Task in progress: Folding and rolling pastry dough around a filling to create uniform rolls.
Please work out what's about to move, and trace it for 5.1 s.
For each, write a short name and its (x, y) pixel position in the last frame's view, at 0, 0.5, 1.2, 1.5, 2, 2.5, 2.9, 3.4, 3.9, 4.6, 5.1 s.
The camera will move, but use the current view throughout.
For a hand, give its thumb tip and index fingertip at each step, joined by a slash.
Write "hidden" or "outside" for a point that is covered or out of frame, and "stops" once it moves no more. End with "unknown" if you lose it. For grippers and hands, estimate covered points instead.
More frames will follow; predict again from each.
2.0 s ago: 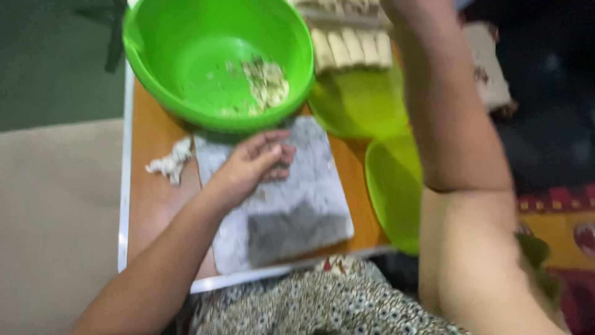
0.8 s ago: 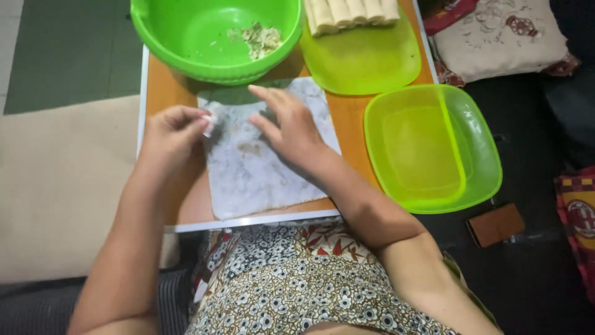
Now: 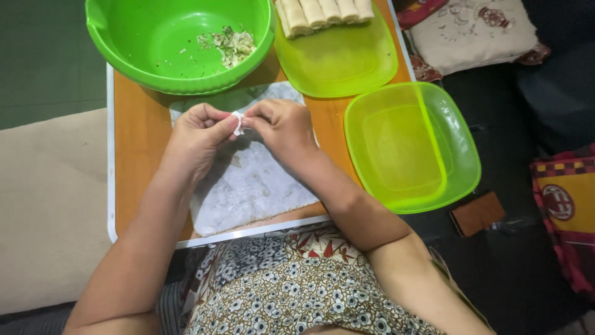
crumpled white tissue: (238, 123) (155, 101) (127, 91) stops
pale pastry roll: (294, 17) (294, 17) (300, 9) (306, 11) (302, 68) (256, 135) (258, 133) (248, 136) (246, 136) (252, 143) (242, 140)
left hand: (234, 118)/(228, 118) (172, 100)/(162, 97) (155, 91)/(122, 65) (151, 91)/(117, 63) (161, 90)/(146, 70) (247, 134)/(250, 118) (248, 141)/(253, 121) (237, 135)/(241, 124) (245, 127)/(244, 123) (254, 147)/(257, 132) (242, 145)/(242, 136)
right hand: (245, 120)/(249, 116) (321, 30)/(313, 21) (295, 9)/outside (301, 7)/(308, 2) (313, 66)/(304, 46) (282, 119)/(272, 106) (282, 127)/(273, 119) (272, 126)/(261, 121) (262, 133)/(262, 119) (265, 131)/(266, 127) (259, 140)/(256, 132)

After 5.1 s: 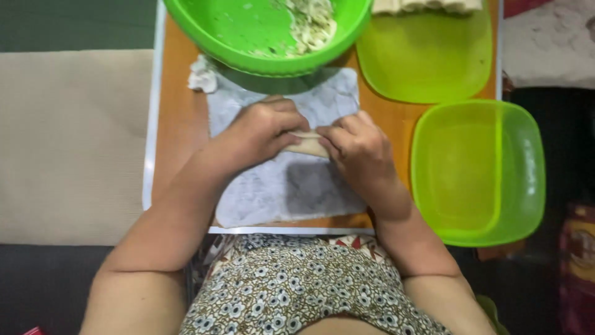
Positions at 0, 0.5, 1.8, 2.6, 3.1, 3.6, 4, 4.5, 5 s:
pale pastry roll: (308, 143) (300, 146) (301, 141) (297, 142) (289, 140) (298, 144) (296, 142) (305, 143) (302, 144)
left hand: (299, 142)/(303, 132) (292, 144)/(296, 136) (286, 149)/(276, 148) (283, 138)/(279, 134) (284, 126)/(284, 113) (281, 142)/(286, 138) (282, 149)/(282, 145) (287, 156)/(287, 148) (284, 164)/(292, 142)
right hand: (321, 141)/(320, 132) (314, 144)/(314, 136) (334, 154)/(314, 137) (322, 153)/(306, 139) (306, 159)/(289, 137) (326, 156)/(312, 144) (318, 159)/(302, 146) (333, 149)/(322, 139) (317, 160)/(312, 138)

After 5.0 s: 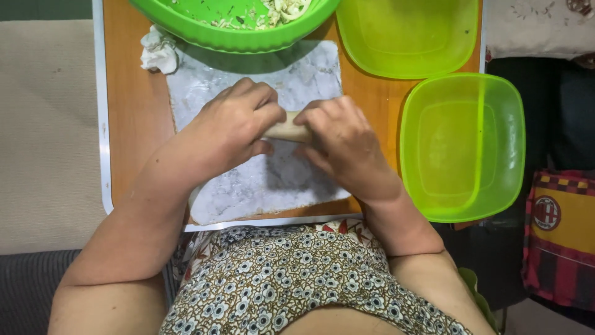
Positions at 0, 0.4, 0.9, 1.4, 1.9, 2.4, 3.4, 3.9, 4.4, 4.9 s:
pale pastry roll: (288, 127) (292, 117) (293, 109) (299, 141) (368, 51) (347, 23) (356, 24) stops
pale pastry roll: hidden hidden hidden outside outside outside outside outside outside (292, 132)
left hand: (267, 148)/(276, 123) (276, 108)/(277, 90) (274, 126)/(277, 94) (269, 97)/(265, 79) (250, 84)/(243, 67) (247, 89)/(243, 74) (253, 90)/(251, 81) (261, 91)/(258, 84) (260, 86)/(260, 76) (266, 99)/(274, 75)
right hand: (304, 144)/(298, 119) (304, 115)/(305, 97) (288, 130)/(296, 79) (288, 133)/(275, 80) (358, 36)/outside (346, 2)/outside outside outside outside (300, 117)/(296, 83)

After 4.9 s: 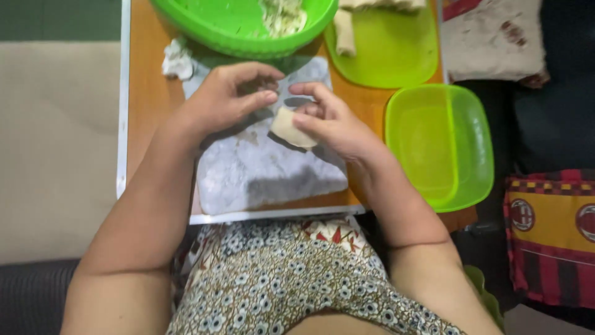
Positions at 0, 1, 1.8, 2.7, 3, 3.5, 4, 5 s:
pale pastry roll: (294, 128) (283, 127) (283, 128) (283, 127) (283, 128) (284, 129) (281, 129) (279, 134)
left hand: (273, 98)/(278, 80) (265, 143)/(274, 123) (272, 130)/(271, 125) (273, 123)/(270, 118) (274, 120)/(271, 116) (272, 141)/(280, 114) (268, 146)/(277, 121) (267, 133)/(273, 122)
right hand: (302, 113)/(296, 87) (300, 139)/(299, 124) (293, 146)/(293, 124) (296, 122)/(298, 118) (292, 146)/(293, 118) (295, 123)/(297, 113) (292, 143)/(285, 116) (292, 130)/(293, 123)

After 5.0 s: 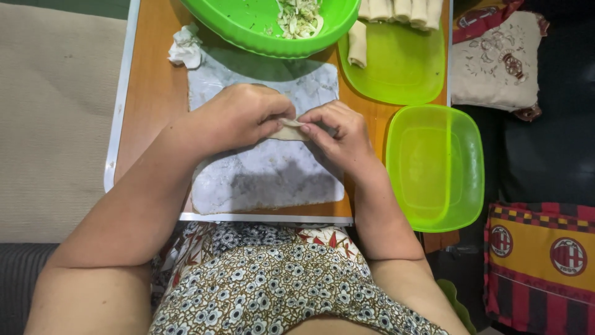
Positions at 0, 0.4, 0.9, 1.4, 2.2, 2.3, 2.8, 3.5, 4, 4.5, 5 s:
pale pastry roll: (290, 129) (292, 127) (289, 128) (292, 116) (301, 115) (301, 117) (295, 115) (315, 112) (309, 116) (301, 115) (299, 113)
left hand: (280, 127)/(287, 116) (276, 136)/(279, 131) (278, 139)/(287, 124) (285, 121)/(286, 107) (289, 107)/(293, 103) (289, 109)/(292, 105) (291, 111)/(299, 89) (298, 115)/(307, 82) (299, 125)/(310, 91) (295, 119)/(303, 102) (292, 115)/(299, 101)
right hand: (303, 127)/(306, 120) (299, 141)/(300, 132) (296, 138)/(300, 129) (294, 131)/(298, 109) (308, 120)/(309, 97) (306, 123)/(309, 97) (304, 119)/(309, 101) (316, 116)/(327, 88) (311, 123)/(327, 92) (313, 122)/(315, 105) (313, 119)/(316, 101)

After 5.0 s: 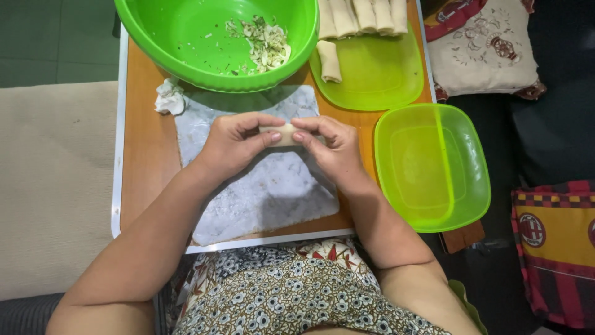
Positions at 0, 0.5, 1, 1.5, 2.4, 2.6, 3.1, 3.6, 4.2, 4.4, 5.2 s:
pale pastry roll: (283, 135) (298, 138) (311, 146) (308, 173) (351, 62) (349, 69) (342, 72) (352, 78) stops
pale pastry roll: (364, 14) (364, 14) (364, 14) (364, 14) (364, 14) (364, 14) (364, 14) (359, 25) (364, 26) (368, 24) (285, 142)
left hand: (276, 138)/(281, 124) (277, 144)/(270, 102) (278, 147)/(281, 132) (283, 148)/(282, 127) (278, 142)/(282, 104) (277, 142)/(282, 104) (279, 142)/(283, 101) (280, 141)/(285, 105) (278, 140)/(284, 106) (276, 136)/(277, 104) (276, 145)/(285, 125)
right hand: (297, 137)/(296, 120) (289, 143)/(288, 127) (288, 150)/(294, 117) (298, 148)/(293, 133) (359, 47)/(360, 40) (355, 55)/(356, 49) (345, 57)/(351, 54) (362, 22)/(368, 20) (366, 25)/(370, 19) (376, 22)/(373, 17) (287, 142)/(282, 130)

